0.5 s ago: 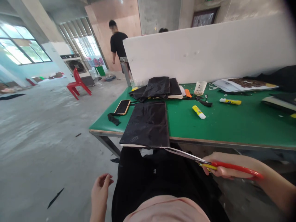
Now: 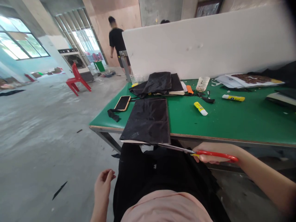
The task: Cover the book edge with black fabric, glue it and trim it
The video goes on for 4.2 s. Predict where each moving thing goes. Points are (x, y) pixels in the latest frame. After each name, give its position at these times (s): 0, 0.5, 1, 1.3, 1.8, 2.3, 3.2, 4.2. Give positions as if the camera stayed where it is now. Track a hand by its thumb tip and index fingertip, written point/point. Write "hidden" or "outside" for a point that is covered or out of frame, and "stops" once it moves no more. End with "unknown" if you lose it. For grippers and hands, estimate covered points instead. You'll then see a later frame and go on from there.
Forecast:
scissors with red and yellow handles: (199, 153) (190, 148) (188, 146) (185, 145) (185, 146) (185, 150) (177, 147) (179, 148)
right hand: (199, 160)/(201, 163) (190, 154)/(194, 158) (186, 152)/(192, 155) (185, 150)/(192, 154) (185, 153)/(194, 153) (187, 156)/(188, 161) (178, 151)/(184, 156) (179, 154)/(185, 156)

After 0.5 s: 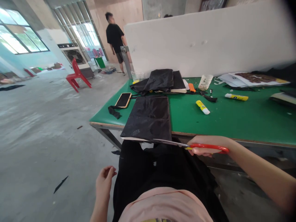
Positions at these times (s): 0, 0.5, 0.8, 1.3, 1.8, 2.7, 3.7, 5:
scissors with red and yellow handles: (192, 147) (189, 145) (187, 144) (187, 145) (186, 148) (179, 145) (180, 146) (185, 155)
left hand: (114, 166)/(113, 167) (115, 167)/(114, 168) (115, 167)/(114, 168) (116, 167)/(115, 168) (115, 167)/(114, 168) (108, 163)/(108, 164) (108, 166)/(108, 167) (115, 161)/(116, 162)
right hand: (191, 153)/(195, 156) (188, 151)/(193, 153) (187, 148)/(194, 153) (187, 151)/(196, 152) (189, 155)/(190, 159) (180, 149)/(185, 155) (180, 152)/(187, 154) (189, 169)/(192, 163)

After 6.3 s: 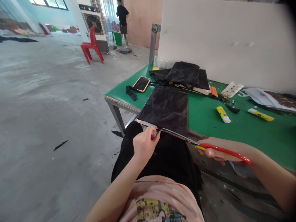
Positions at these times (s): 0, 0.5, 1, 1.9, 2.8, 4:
scissors with red and yellow handles: (203, 146) (195, 142) (191, 141) (202, 148) (203, 113) (203, 111)
smartphone in a yellowish case: (142, 84) (142, 84) (142, 84) (142, 84) (142, 84) (143, 74)
left hand: (158, 132)/(156, 132) (157, 135)/(159, 135) (157, 135)/(159, 135) (146, 148)/(147, 149) (127, 89)/(127, 86) (145, 79)/(138, 76)
right hand: (205, 153)/(205, 157) (196, 148)/(202, 151) (188, 144)/(199, 149) (200, 158)/(210, 158) (204, 115)/(214, 119) (148, 67)/(148, 70)

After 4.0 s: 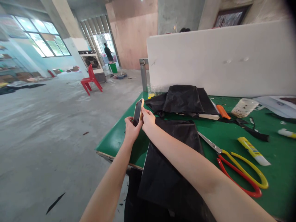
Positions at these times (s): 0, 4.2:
smartphone in a yellowish case: (138, 112) (143, 123)
left hand: (141, 121)/(133, 119) (141, 119)/(147, 119)

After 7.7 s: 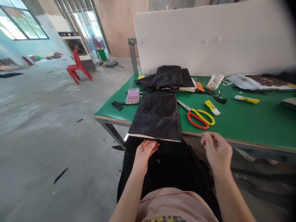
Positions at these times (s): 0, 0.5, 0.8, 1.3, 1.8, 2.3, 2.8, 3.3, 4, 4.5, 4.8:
book covered in black fabric: (156, 116) (156, 116) (156, 116) (156, 116) (156, 114) (156, 115) (156, 114) (156, 115) (151, 118) (138, 138) (137, 138)
left hand: (155, 141)/(156, 140) (158, 142)/(159, 144) (159, 144)/(160, 146) (146, 142)/(145, 140) (138, 137)/(142, 135) (129, 137)/(133, 135) (129, 133)/(136, 132) (140, 130)/(138, 132) (133, 123)/(132, 125) (111, 145)/(113, 142) (111, 140)/(112, 139)
right hand: (206, 133)/(202, 135) (199, 120)/(201, 116) (196, 119)/(202, 119) (199, 124)/(206, 121) (168, 136)/(168, 125) (151, 136)/(148, 135) (150, 141)/(147, 134) (150, 150)/(145, 139) (173, 128)/(170, 121) (164, 137)/(159, 147) (163, 136)/(162, 152)

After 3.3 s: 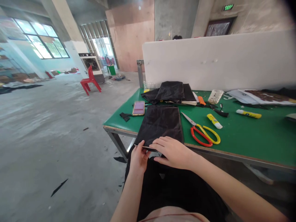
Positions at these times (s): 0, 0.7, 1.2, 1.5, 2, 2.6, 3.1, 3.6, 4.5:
book covered in black fabric: (160, 126) (156, 129) (143, 149) (142, 148) (137, 132) (163, 136) (163, 129) stops
left hand: (146, 141)/(143, 142) (140, 134)/(139, 136) (118, 155)/(120, 152) (118, 149)/(120, 148) (118, 126)/(114, 121) (186, 154)/(190, 148) (183, 152)/(185, 148) (174, 169)/(177, 167) (164, 165)/(165, 165)
right hand: (155, 160)/(151, 149) (176, 140)/(173, 133) (168, 149)/(163, 158) (167, 148)/(166, 163) (179, 154)/(177, 158) (201, 144)/(190, 152) (192, 144)/(185, 153) (187, 149)/(186, 156) (200, 129)/(205, 130)

